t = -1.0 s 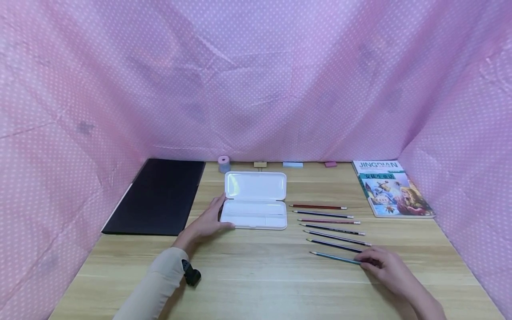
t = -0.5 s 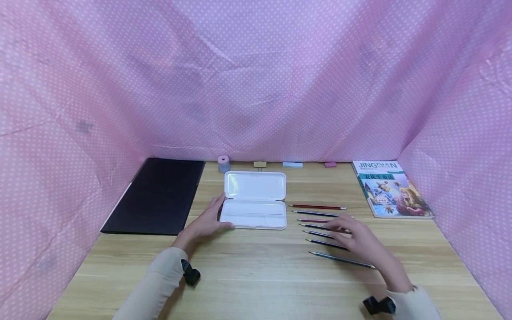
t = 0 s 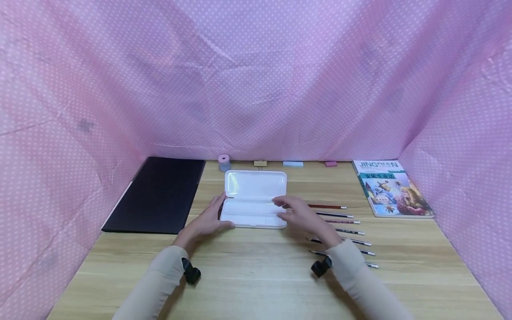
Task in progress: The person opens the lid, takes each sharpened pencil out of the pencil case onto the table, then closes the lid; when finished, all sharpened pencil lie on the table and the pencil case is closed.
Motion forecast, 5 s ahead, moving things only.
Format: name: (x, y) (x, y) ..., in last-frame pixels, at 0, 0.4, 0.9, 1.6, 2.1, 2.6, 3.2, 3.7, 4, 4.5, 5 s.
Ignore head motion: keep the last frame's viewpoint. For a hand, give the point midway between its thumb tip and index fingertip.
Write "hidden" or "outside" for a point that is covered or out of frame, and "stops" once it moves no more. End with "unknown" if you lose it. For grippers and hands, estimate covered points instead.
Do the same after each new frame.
maroon striped pencil: hidden hidden hidden (257, 208) (284, 209) (338, 237) (347, 273) (346, 272) (346, 273) (337, 271) (337, 271)
right hand: (274, 209) (259, 210) (260, 212) (264, 210) (296, 213) (351, 246) (362, 280) (361, 279) (361, 277) (331, 233) (295, 198)

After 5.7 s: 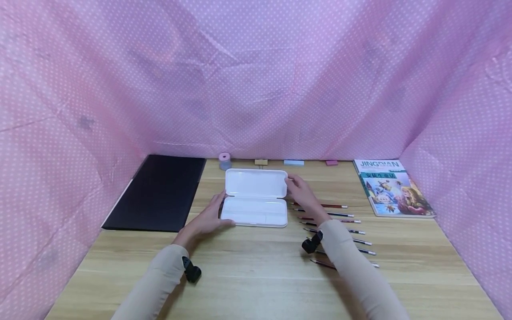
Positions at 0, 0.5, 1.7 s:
white pencil case: (255, 199) (254, 203) (253, 210)
right hand: (284, 178) (283, 183) (281, 210)

